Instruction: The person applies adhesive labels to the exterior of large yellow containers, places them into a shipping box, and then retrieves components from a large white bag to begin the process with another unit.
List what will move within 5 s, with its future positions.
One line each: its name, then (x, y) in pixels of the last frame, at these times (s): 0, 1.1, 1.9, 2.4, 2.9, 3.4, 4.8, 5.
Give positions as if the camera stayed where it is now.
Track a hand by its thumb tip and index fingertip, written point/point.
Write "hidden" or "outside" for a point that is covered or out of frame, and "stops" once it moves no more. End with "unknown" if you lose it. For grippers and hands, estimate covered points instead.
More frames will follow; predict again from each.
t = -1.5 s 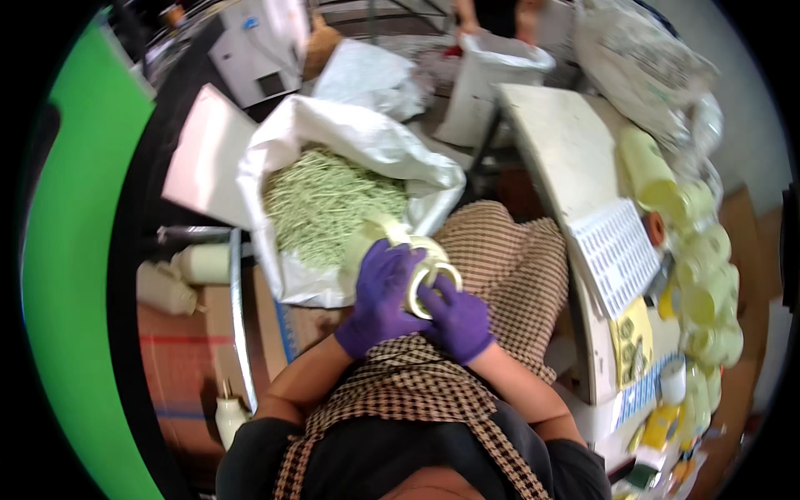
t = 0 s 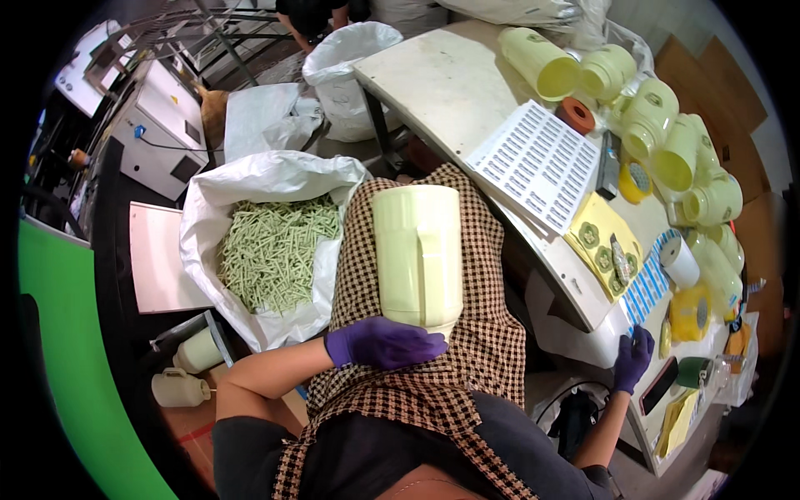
pale yellow plastic jug: (418, 260) (424, 253) (413, 253) (379, 290) (407, 271) (419, 267) (453, 267) (453, 267)
small metal utility knife: (619, 259) (619, 259) (619, 259) (619, 259) (619, 259) (619, 259) (610, 246) (663, 249)
small blue sticker: hidden (609, 295) (444, 204) hidden hidden hidden hidden hidden
left hand: (415, 350)/(439, 351) (415, 349)/(437, 349) (423, 343)/(449, 342) (308, 199)/(362, 166) (393, 219)/(405, 194) (393, 359)/(415, 347) (584, 305)/(596, 291) (594, 288)/(609, 259)
right hand: (627, 338)/(637, 326) (608, 302)/(610, 298) (439, 214)/(447, 182) (515, 302)/(510, 253) (440, 319)/(455, 276) (451, 328)/(457, 290) (610, 253)/(618, 244) (651, 274)/(660, 251)

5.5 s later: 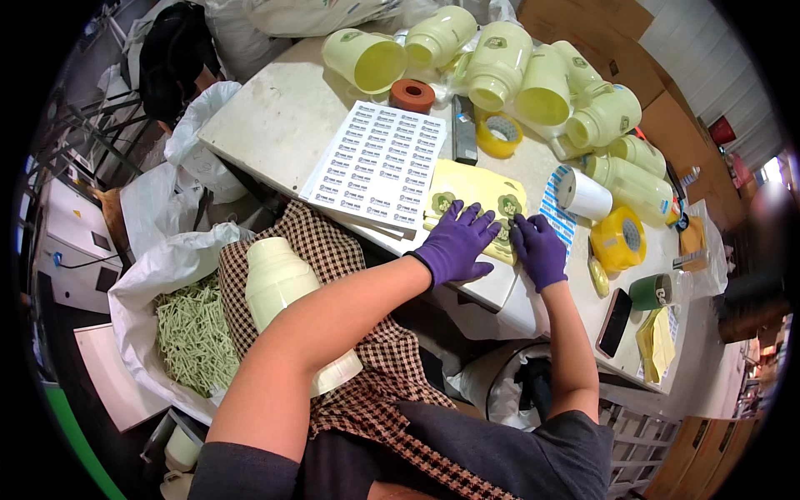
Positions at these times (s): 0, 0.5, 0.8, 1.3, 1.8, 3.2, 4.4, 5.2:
pale yellow plastic jug: (294, 300) (294, 300) (272, 355) (244, 374) (252, 365) (299, 328) (295, 325) (302, 324)
small metal utility knife: (514, 226) (584, 161) (345, 329) (293, 371) (304, 359) hidden (298, 296) (468, 230)
green flower-shaped sticker: (502, 230) (420, 277) (347, 315) (300, 358) (308, 344) hidden hidden hidden
left hand: (488, 267)/(495, 222) (473, 232)/(470, 205) (277, 256)/(272, 267) (229, 282)/(238, 272) (232, 281)/(236, 268) (296, 213)/(318, 182) (242, 262)/(247, 234) (282, 286)/(257, 231)
right hand: (515, 230)/(517, 220) (585, 180)/(586, 158) (369, 338)/(354, 328) (328, 371)/(307, 363) (345, 366)/(314, 352) (435, 159)/(437, 144) (327, 305)/(302, 289) (393, 278)/(360, 255)

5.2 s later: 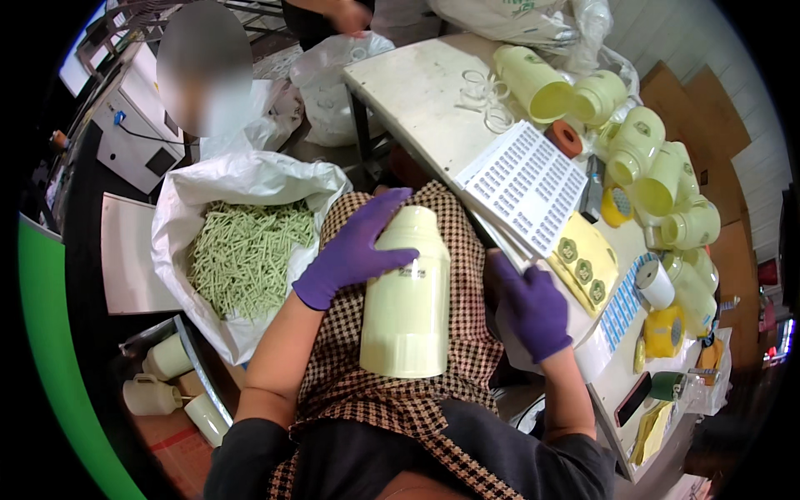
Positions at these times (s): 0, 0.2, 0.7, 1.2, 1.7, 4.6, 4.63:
pale yellow plastic jug: (406, 297) (411, 296) (286, 272) (272, 309) (258, 299) hidden hidden
small metal utility knife: (569, 276) (589, 276) (591, 286) (594, 297) stops
left hand: (414, 255)/(406, 190) (419, 223)/(406, 207) (216, 287)/(217, 256) (314, 328)/(257, 281) (326, 327)/(291, 273) (232, 435)/(232, 432) (227, 436)/(226, 433)
right hand: (510, 290)/(497, 259) (589, 278)/(596, 255) (496, 121)/(498, 116) (396, 231)/(388, 220) (322, 316)/(314, 311) (463, 232)/(457, 224) (457, 238)/(450, 230)

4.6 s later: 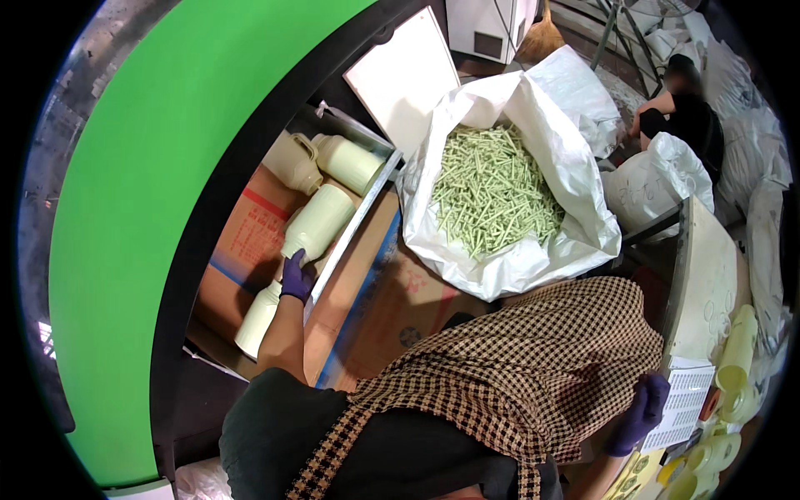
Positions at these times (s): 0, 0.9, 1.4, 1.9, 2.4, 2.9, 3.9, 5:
pale yellow plastic jug: (318, 224) (516, 310) (500, 307) (533, 288) (526, 245) (537, 288) (551, 287) (562, 288)
pale plastic sprue stick: hidden hidden hidden (437, 261) (439, 201) (535, 330) hidden hidden
left hand: (305, 250)/(306, 247) (513, 328)/(546, 289) (530, 337)/(519, 309) (436, 192)/(444, 163) (491, 256)/(482, 181) (537, 353)/(571, 309) (537, 330)/(567, 256) (550, 346)/(606, 292)
right hand: (642, 389)/(645, 381) (507, 348)/(523, 335) (500, 346)/(513, 339) (551, 331)/(549, 316) (552, 315)/(574, 294) (515, 350)/(526, 335) (713, 303)/(715, 301) (557, 330)/(557, 323)

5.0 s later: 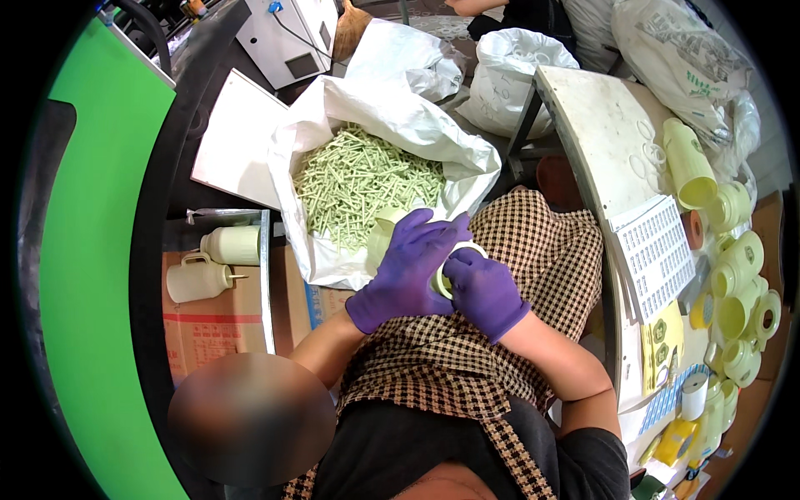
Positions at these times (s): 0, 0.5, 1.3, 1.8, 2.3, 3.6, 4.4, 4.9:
pale yellow plastic jug: (410, 247) (437, 243) (519, 268) (501, 268) (525, 285) (509, 291) (513, 300) (512, 299)
green flower-shaped sticker: hidden hidden (659, 331) (659, 331) (659, 331) (654, 328) (560, 331) (535, 323)
small blue sticker: hidden hidden hidden (643, 407) (574, 259) hidden hidden hidden
left hand: (456, 297)/(465, 219) (472, 301)/(489, 251) (488, 362)/(519, 384) (479, 351)/(502, 378) (492, 359)/(521, 380) (521, 210)/(542, 197) (533, 217)/(544, 215) (525, 217)/(537, 213)
right hand: (453, 280)/(449, 274) (452, 304)/(450, 284) (638, 403)/(653, 401) (637, 403)/(643, 405) (584, 258)/(582, 261) (656, 324)/(662, 325) (581, 322)/(580, 311) (549, 314)/(547, 303)

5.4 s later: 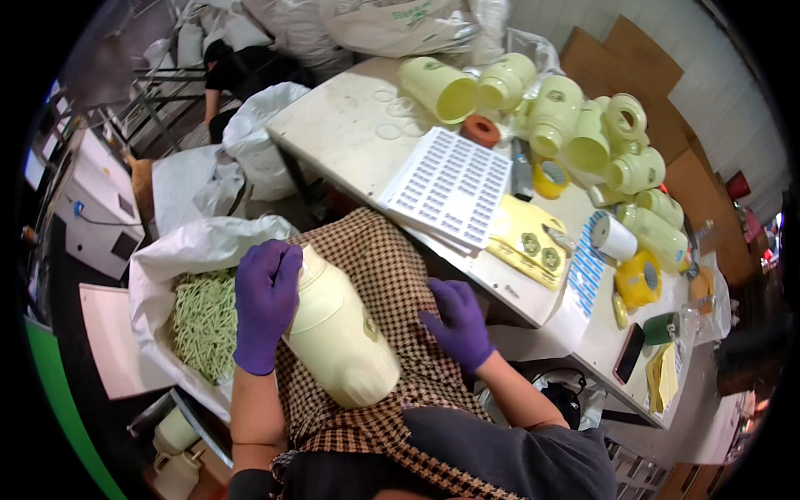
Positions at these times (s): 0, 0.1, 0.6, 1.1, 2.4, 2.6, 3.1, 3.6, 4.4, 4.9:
pale yellow plastic jug: (336, 329) (350, 327) (361, 320) (361, 320) (364, 316) (367, 318) (369, 313) (376, 323) stops
small metal utility knife: (561, 237) (561, 237) (560, 224) (477, 219) (364, 298) (368, 296) (510, 223) (513, 235) stops
small black-print logo label: hidden hidden hidden (469, 226) (367, 295) (368, 294) (370, 292) (383, 303) (391, 304) (393, 306)
left hand: (299, 252)/(295, 259) (328, 236)/(322, 243) (420, 238)/(423, 217) (447, 256)/(461, 228) (345, 281)/(325, 236) (364, 292)/(336, 244) (353, 292)/(331, 241) (353, 303)/(351, 268) (354, 314)/(358, 284) (353, 317)/(359, 287)
right hand: (424, 315)/(433, 279) (484, 287)/(492, 260) (556, 233)/(553, 216) (476, 213)/(478, 204) (395, 308)/(373, 294) (414, 302)/(378, 290) (511, 232)/(514, 204) (375, 255)/(366, 237) stops

